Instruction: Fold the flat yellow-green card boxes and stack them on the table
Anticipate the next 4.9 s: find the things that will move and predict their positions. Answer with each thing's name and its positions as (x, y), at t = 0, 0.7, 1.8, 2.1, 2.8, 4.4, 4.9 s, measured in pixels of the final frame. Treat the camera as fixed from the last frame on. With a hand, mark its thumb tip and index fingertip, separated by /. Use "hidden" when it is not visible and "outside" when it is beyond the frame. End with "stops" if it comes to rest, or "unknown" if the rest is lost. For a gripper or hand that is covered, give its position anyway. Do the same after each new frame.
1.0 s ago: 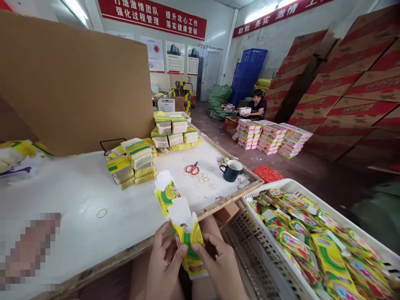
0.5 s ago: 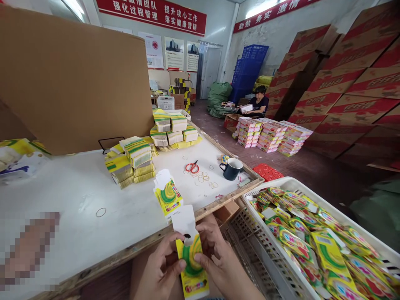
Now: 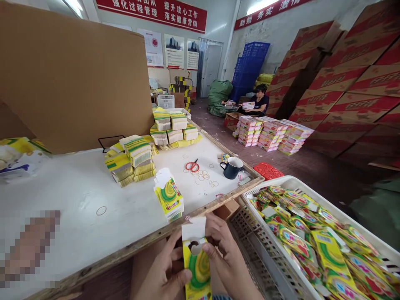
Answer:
yellow-green card box: (169, 193) (169, 193) (168, 193) (181, 203) (186, 242) (196, 247) (193, 245)
left hand: (188, 270)/(186, 225) (188, 257)/(190, 231) (169, 207)/(170, 205) (168, 218)/(176, 214) (170, 250)/(187, 224) (191, 267)/(191, 244) (189, 256)/(189, 234)
right hand: (206, 242)/(201, 218) (200, 252)/(193, 231) (221, 221)/(216, 219) (208, 219)/(195, 225) (199, 244)/(196, 240) (201, 245)/(194, 254) (200, 246)/(193, 231)

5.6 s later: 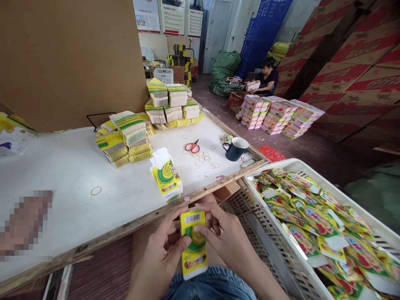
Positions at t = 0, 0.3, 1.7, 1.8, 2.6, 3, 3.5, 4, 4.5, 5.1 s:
yellow-green card box: (194, 242) (206, 245) hidden hidden hidden hidden hidden hidden hidden hidden
yellow-green card box: (166, 173) (166, 173) (179, 179) (173, 200) (188, 224) (189, 249) (196, 263) (192, 257) (191, 256) (189, 261)
left hand: (190, 235)/(189, 209) (197, 236)/(197, 213) (164, 200)/(154, 179) (163, 209)/(168, 186) (181, 228)/(169, 207) (183, 246)/(186, 226) (188, 254)/(191, 226) (187, 252)/(191, 225) (186, 250)/(189, 224) (184, 251)/(186, 224)
right hand: (201, 225)/(195, 209) (219, 219)/(217, 219) (194, 187)/(193, 184) (193, 201)/(193, 197) (196, 231)/(196, 212) (197, 249)/(194, 218) (206, 230)/(193, 221) (195, 244)/(191, 220) (196, 244)/(192, 218) (195, 240)/(191, 221)

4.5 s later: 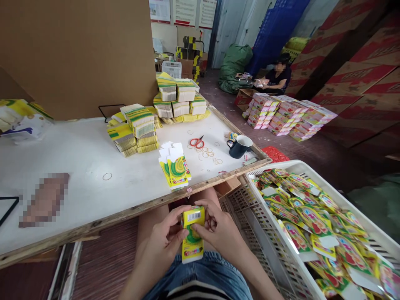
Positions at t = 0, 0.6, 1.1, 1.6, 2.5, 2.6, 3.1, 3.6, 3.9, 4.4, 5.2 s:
yellow-green card box: (193, 233) (191, 236) (255, 211) hidden hidden hidden hidden hidden hidden hidden hidden
yellow-green card box: (178, 167) (178, 167) (178, 167) (190, 185) (193, 231) (190, 233) (185, 239) (180, 244) (181, 244) (185, 234) (198, 243)
left hand: (188, 229)/(191, 209) (187, 230)/(189, 209) (192, 205)/(193, 188) (181, 196)/(190, 193) (186, 216)/(194, 204) (186, 211)/(192, 202) (181, 215)/(194, 217) (181, 223)/(189, 221) (182, 224)/(188, 221) (184, 215)/(186, 206) (192, 239)/(189, 222)
right hand: (197, 226)/(194, 205) (196, 223)/(193, 206) (265, 205)/(261, 202) (219, 195)/(207, 198) (197, 226)/(195, 219) (197, 226)/(194, 219) (194, 228)/(190, 207) (195, 230)/(197, 226) (199, 228)/(194, 228) (193, 225)/(192, 212) (200, 226)/(197, 227)

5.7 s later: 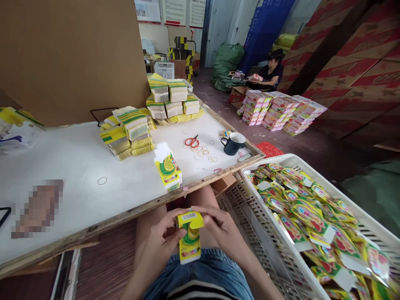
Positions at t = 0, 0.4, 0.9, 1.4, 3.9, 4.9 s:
yellow-green card box: (189, 236) (190, 239) (201, 237) (320, 224) hidden hidden
yellow-green card box: (168, 167) (168, 167) (168, 167) (167, 168) hidden (220, 243)
left hand: (185, 229)/(187, 214) (188, 231)/(189, 212) (200, 228)/(199, 212) (169, 180)/(169, 177) unknown
right hand: (199, 218)/(191, 214) (196, 228)/(191, 212) (207, 215)/(203, 212) (260, 199)/(259, 197) (326, 240)/(309, 231) (222, 229)/(215, 224)

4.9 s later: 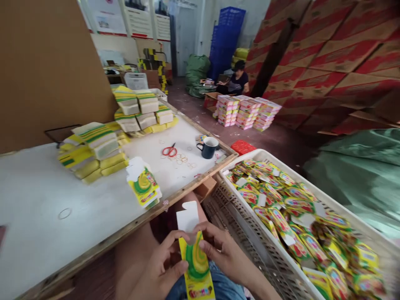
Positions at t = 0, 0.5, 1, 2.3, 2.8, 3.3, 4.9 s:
yellow-green card box: (196, 260) (182, 268) (183, 255) hidden hidden hidden hidden
left hand: (190, 261)/(190, 243) (180, 257)/(182, 230) (181, 253)/(182, 226) (188, 246)/(190, 229) (209, 229)/(210, 223) (240, 198)/(237, 197) (248, 193)/(244, 190)
right hand: (198, 242)/(193, 238) (195, 236)/(185, 231) (191, 241)/(186, 229) unknown

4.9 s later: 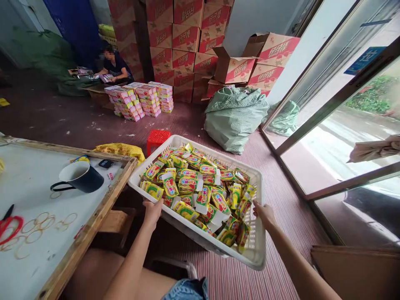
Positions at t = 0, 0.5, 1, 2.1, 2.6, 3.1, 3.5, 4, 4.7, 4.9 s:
left hand: (163, 196)/(161, 195) (162, 214)/(160, 210) unknown
right hand: (252, 201)/(253, 202) (259, 195)/(266, 193) outside outside unknown

